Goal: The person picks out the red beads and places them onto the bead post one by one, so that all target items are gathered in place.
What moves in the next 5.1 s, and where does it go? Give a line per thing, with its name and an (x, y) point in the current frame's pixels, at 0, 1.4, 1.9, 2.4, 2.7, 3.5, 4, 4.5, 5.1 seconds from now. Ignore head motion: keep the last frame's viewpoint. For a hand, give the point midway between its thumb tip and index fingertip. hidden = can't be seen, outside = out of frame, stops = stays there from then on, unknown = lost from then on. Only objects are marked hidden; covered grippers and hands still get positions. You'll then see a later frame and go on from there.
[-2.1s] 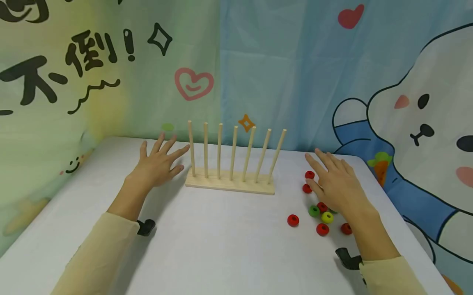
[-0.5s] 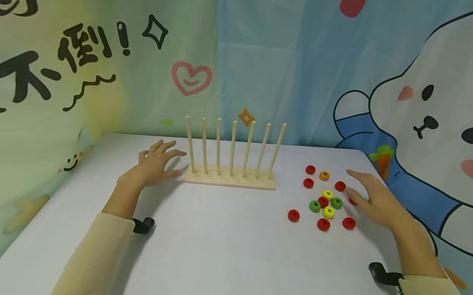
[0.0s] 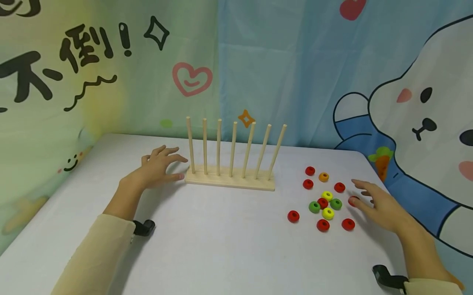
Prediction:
red bead: (353, 201) (354, 205) (361, 203) (357, 199) (355, 196) (346, 187) (336, 184) (331, 183) (319, 180)
right hand: (351, 189) (353, 205) (357, 203) (353, 199) (353, 195) (344, 187) (336, 184) (330, 183) (319, 180)

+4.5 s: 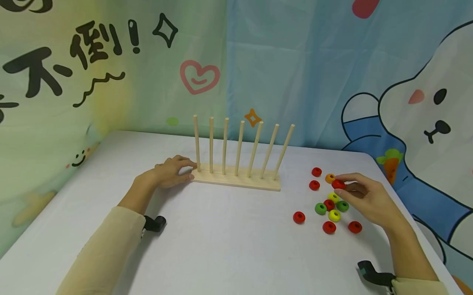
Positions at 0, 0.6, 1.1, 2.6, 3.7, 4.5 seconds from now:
red bead: (338, 184) (327, 181) (316, 173) (285, 165) (256, 161) (237, 157)
right hand: (338, 185) (326, 182) (316, 174) (287, 169) (260, 165) (240, 160)

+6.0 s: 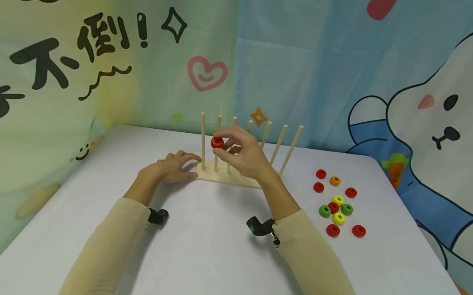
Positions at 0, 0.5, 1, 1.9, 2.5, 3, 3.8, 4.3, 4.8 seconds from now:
red bead: (217, 143) (209, 129) (207, 119) (203, 115) (203, 168) stops
right hand: (221, 145) (212, 133) (208, 122) (207, 117) (212, 115) (213, 128) (219, 144) (230, 156) (244, 164)

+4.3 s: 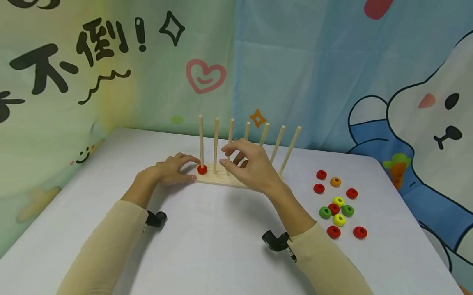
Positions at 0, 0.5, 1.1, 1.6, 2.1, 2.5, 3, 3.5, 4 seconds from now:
right hand: (228, 158) (242, 166) (260, 171) (272, 176) (286, 182) (296, 182) (309, 187) (322, 194) (330, 199)

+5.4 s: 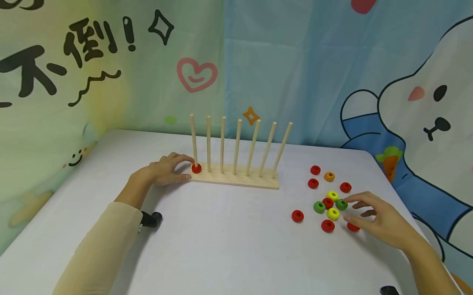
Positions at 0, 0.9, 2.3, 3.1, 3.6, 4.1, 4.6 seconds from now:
red bead: (353, 226) (353, 226) (352, 224) (354, 215) (351, 211) (347, 205) (338, 201)
right hand: (345, 208) (354, 223) (350, 224) (352, 216) (349, 212) (346, 205) (337, 201)

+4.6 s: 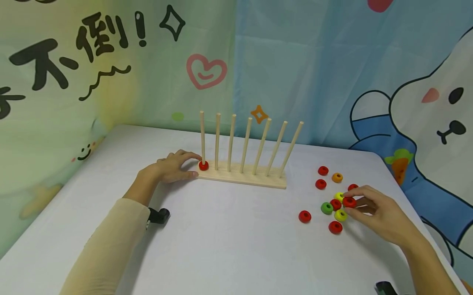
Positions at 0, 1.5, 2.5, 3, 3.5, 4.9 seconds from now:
red bead: (350, 202) (325, 192) (309, 185) (298, 182) (285, 180) (260, 166)
right hand: (346, 203) (323, 192) (308, 185) (298, 182) (287, 180) (262, 168)

